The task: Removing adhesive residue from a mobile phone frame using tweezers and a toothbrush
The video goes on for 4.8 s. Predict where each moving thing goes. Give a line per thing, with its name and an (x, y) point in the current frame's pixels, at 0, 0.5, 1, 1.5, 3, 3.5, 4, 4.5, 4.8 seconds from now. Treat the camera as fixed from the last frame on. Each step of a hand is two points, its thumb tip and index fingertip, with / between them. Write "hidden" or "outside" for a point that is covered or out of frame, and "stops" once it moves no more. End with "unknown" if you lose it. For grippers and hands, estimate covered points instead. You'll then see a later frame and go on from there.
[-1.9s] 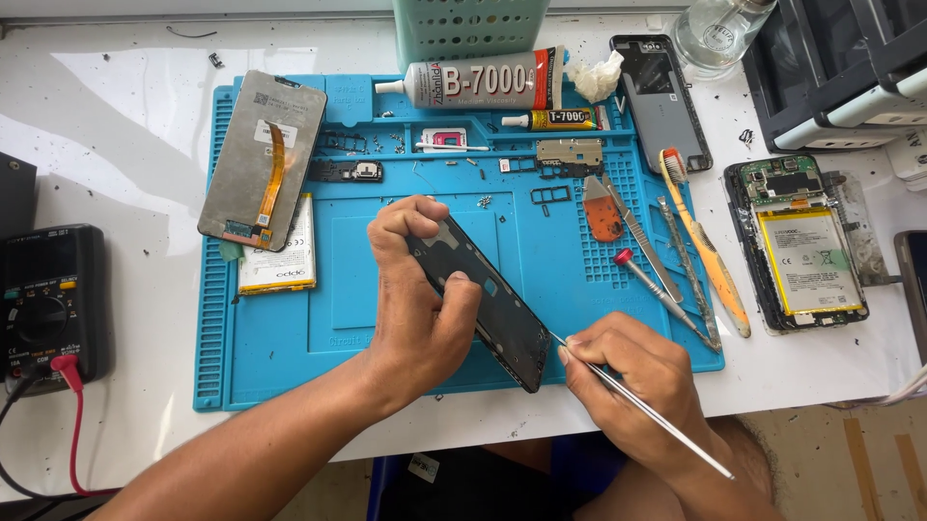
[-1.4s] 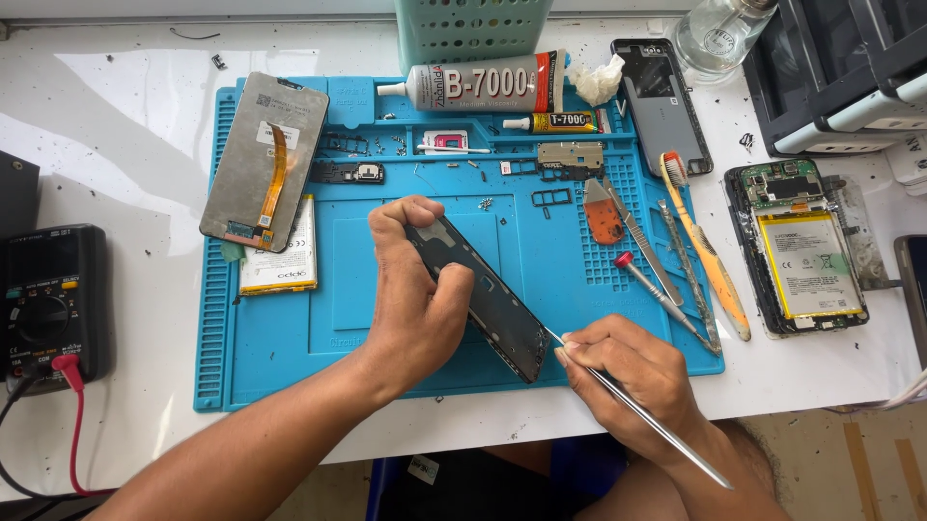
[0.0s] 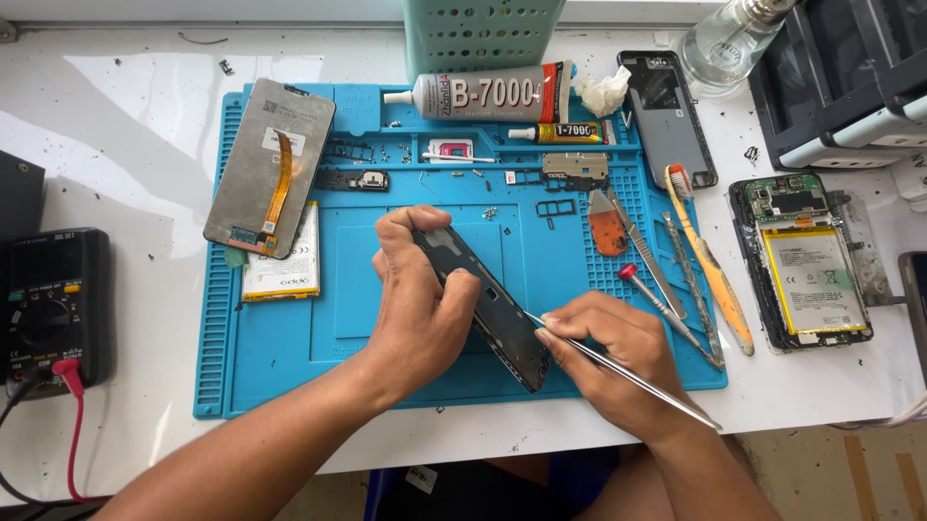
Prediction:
black phone frame: (484, 305) (488, 306) (491, 309) (490, 306) (488, 309) (490, 312) (482, 336) (479, 365) (474, 367)
long metal tweezers: (623, 372) (598, 346) (581, 317) (587, 348) (542, 304) (541, 296) (769, 351) (668, 249) (652, 238)
left hand: (457, 280)/(442, 231) (458, 276)/(448, 235) (459, 276)/(450, 224) (461, 274)/(450, 232) (453, 278)/(452, 225) (454, 282)/(455, 230) (454, 294)/(447, 240) (455, 325)/(451, 265) (449, 320)/(445, 263)
right hand: (538, 339)/(548, 334) (521, 321)/(527, 313) (511, 292)/(513, 297) (529, 318)/(520, 302) (492, 276)/(487, 273) (501, 266)/(494, 262) (744, 321)/(750, 324) (658, 271)/(679, 248) (646, 241)/(672, 223)

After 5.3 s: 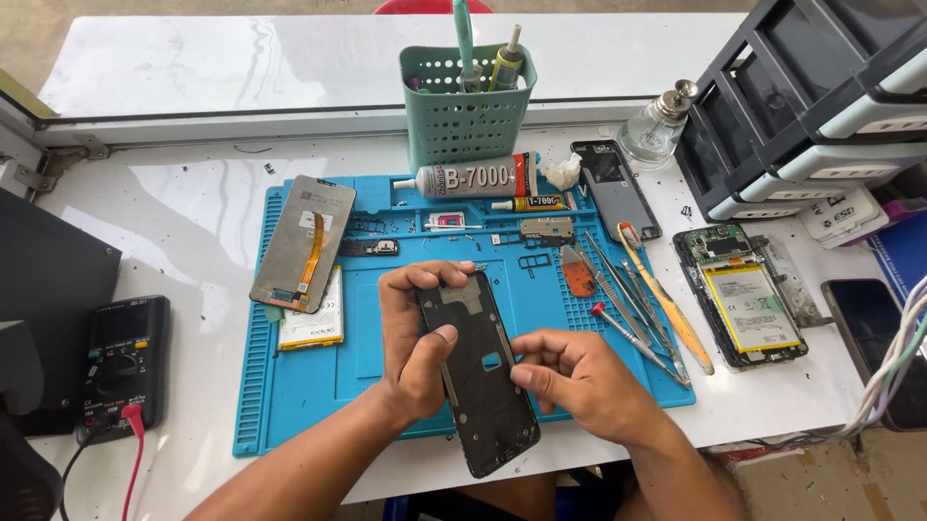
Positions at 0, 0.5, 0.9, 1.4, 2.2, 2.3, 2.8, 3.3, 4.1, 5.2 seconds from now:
black phone frame: (477, 370) (472, 345) (531, 335) (497, 420) (494, 369) (491, 367) (488, 366) (491, 374) (488, 381) (488, 370)
orange toothbrush: (665, 300) (665, 300) (665, 300) (665, 300) (688, 292) (690, 279) (595, 306) (578, 312) (565, 321) (577, 314)
left hand: (444, 331)/(433, 289) (442, 310)/(418, 275) (415, 277)/(438, 256) (529, 374)/(569, 403) (492, 295)/(549, 317) (486, 290)/(547, 315) (495, 324)/(533, 311) (491, 337)/(535, 339) (490, 342)/(536, 355) (486, 332)/(532, 339)
right hand: (516, 370)/(501, 359) (531, 386)/(516, 363) (607, 351)/(582, 328) (579, 375)/(553, 352) (684, 315)/(685, 299) (685, 310)/(686, 298) (607, 344)/(592, 314) (585, 351)/(571, 322) (570, 361)/(556, 325) (583, 348)/(569, 315)

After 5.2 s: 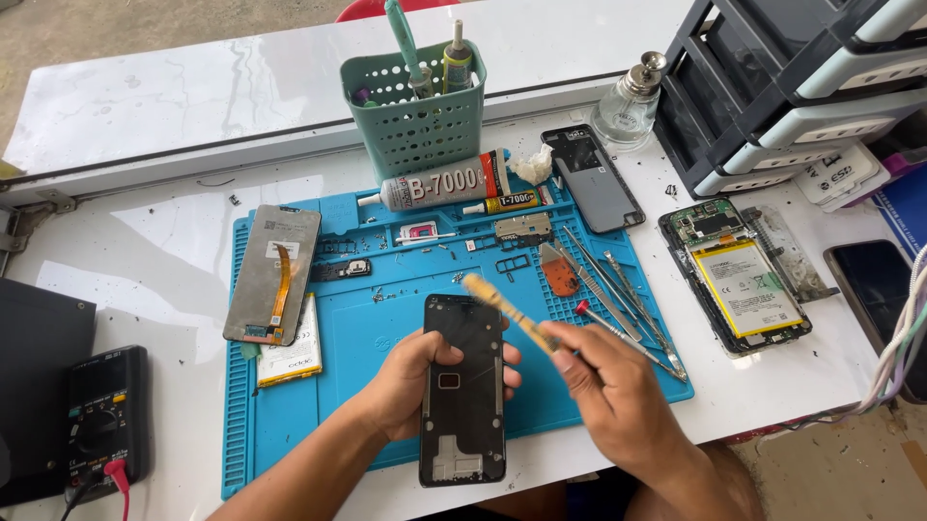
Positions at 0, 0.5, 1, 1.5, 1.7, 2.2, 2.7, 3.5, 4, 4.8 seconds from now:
black phone frame: (463, 389) (462, 382) (465, 381) (459, 373) (459, 371) (456, 362) (459, 367) stops
orange toothbrush: (535, 331) (562, 314) (550, 325) (558, 319) (536, 331) (530, 331) (540, 341) (540, 344) (538, 345) (531, 326)
left hand: (457, 351)/(508, 351) (453, 346)/(500, 316) (451, 345)/(498, 323) (452, 347)/(490, 299) (447, 343)/(488, 306) (438, 334)/(437, 324) (441, 337)/(435, 332) (440, 340)/(433, 334) (436, 340)/(430, 334) (445, 345)/(486, 304)
right hand: (559, 357)/(545, 322) (577, 342)/(568, 308) (570, 346)/(558, 315) (575, 341)/(567, 307) (555, 357)/(544, 318) (549, 361)/(540, 321) (564, 369)/(552, 340) (562, 374)/(552, 340) (560, 375)/(550, 343) (555, 359)/(543, 318)

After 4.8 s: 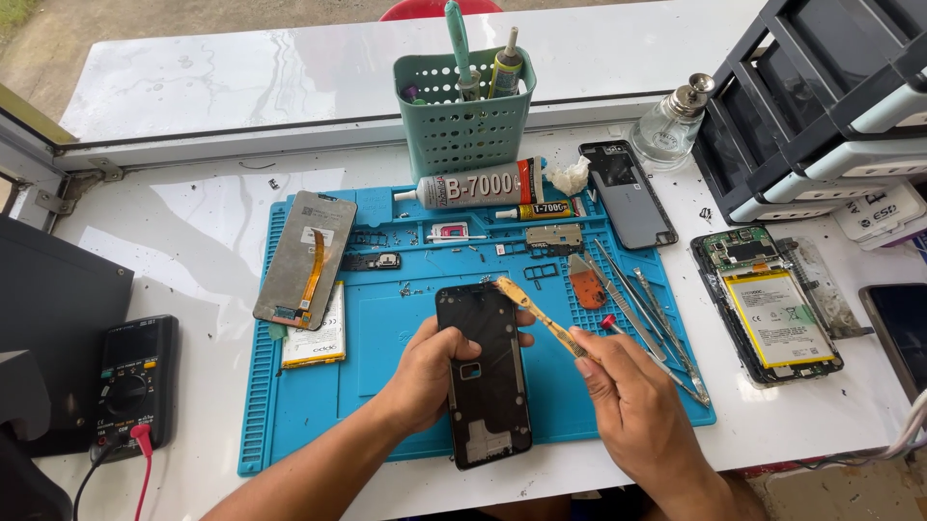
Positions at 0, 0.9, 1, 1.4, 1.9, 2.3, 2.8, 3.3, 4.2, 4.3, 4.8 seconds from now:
black phone frame: (484, 375) (478, 362) (476, 363) (477, 360) (477, 364) (482, 368) (484, 373) (468, 354) (475, 362) (475, 362) (476, 370)
left hand: (474, 344)/(516, 308) (461, 329)/(479, 313) (462, 328)/(496, 307) (463, 326)/(509, 295) (464, 328)/(508, 295) (466, 329)/(488, 311) (474, 337)/(514, 307) (450, 318)/(490, 289) (461, 325)/(482, 309) (461, 326)/(482, 304) (469, 332)/(514, 302)

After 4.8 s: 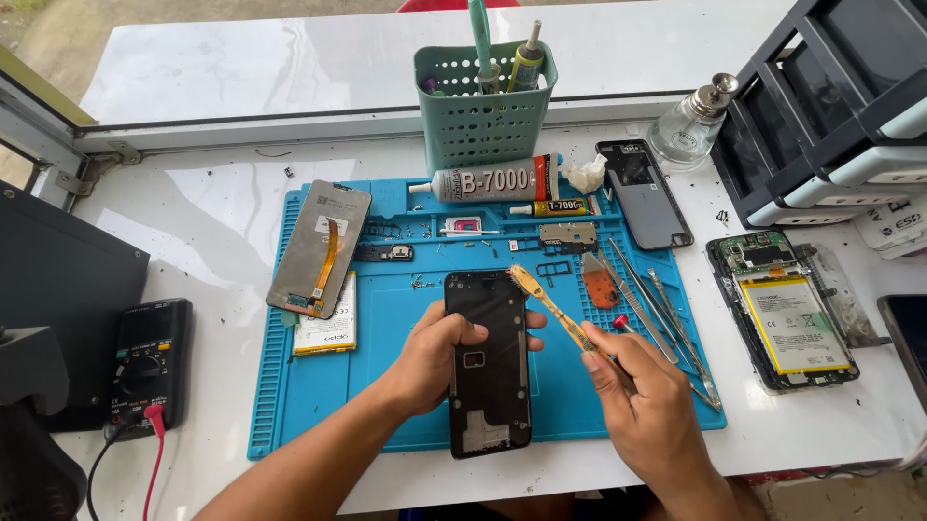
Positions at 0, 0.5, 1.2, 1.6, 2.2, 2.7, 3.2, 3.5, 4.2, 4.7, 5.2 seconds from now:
black phone frame: (487, 362) (445, 306) (481, 353) (453, 323) (474, 353) (470, 353) (414, 286) (386, 267) (382, 270) (380, 270) (389, 274)
orange toothbrush: (572, 329) (557, 360) (563, 327) (553, 356) (579, 335) (572, 331) (546, 370) (543, 366) (522, 363) (525, 357) (542, 350)
left hand: (482, 323)/(527, 295) (431, 280)/(466, 234) (473, 320)/(509, 305) (441, 289)/(488, 248) (472, 317)/(524, 292) (469, 318)/(520, 295) (395, 257)/(439, 211) (353, 243)/(385, 191) (358, 252)/(386, 196) (355, 252)/(379, 197) (366, 251)/(393, 200)
right hand: (588, 363)/(585, 323) (580, 388)/(568, 350) (580, 360)/(575, 322) (570, 385)/(556, 352) (604, 370)/(592, 333) (590, 365)/(584, 324) (567, 396)/(550, 357) (562, 398)/(546, 360) (541, 400)/(532, 362) (542, 399)/(533, 363) (552, 392)/(545, 352)

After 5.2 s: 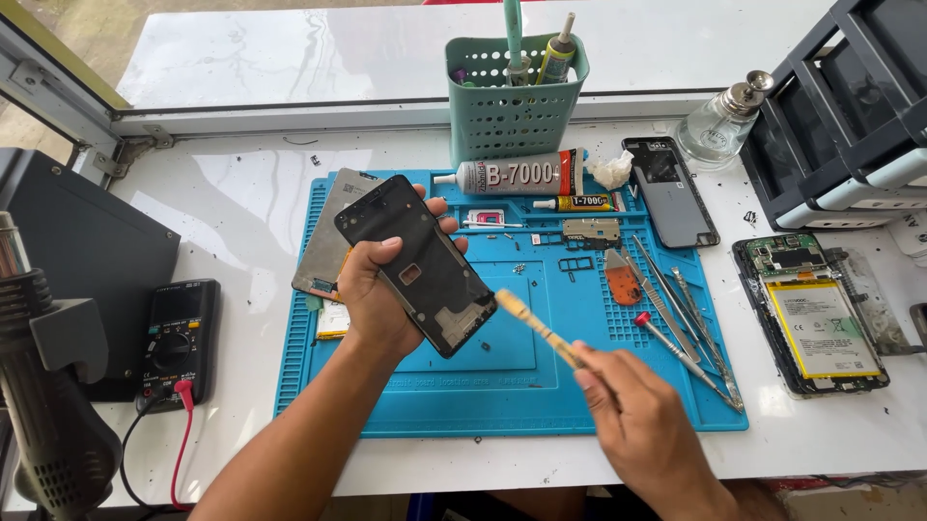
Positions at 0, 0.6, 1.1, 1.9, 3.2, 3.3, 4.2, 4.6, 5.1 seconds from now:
black phone frame: (416, 265) (409, 263) (413, 264) (499, 427) (471, 307) (461, 296) (432, 261) stops
orange toothbrush: (563, 347) (511, 387) (540, 371) (609, 359) (578, 358) (583, 355) (582, 360) (578, 353) (587, 348)
left hand: (395, 241)/(421, 192) (388, 241)/(417, 190) (395, 242)/(422, 191) (523, 318)/(596, 374) (485, 307)/(475, 236) (469, 296)/(467, 229) (444, 270)/(444, 198) (446, 273)/(447, 197) (439, 268)/(445, 199)
right hand: (573, 390)/(566, 350) (539, 415)/(524, 372) (566, 402)/(555, 362) (590, 391)/(585, 390) (541, 378)/(546, 391) (551, 381)/(546, 379) (604, 391)/(590, 353) (600, 387)/(591, 345) (602, 380)/(597, 339)

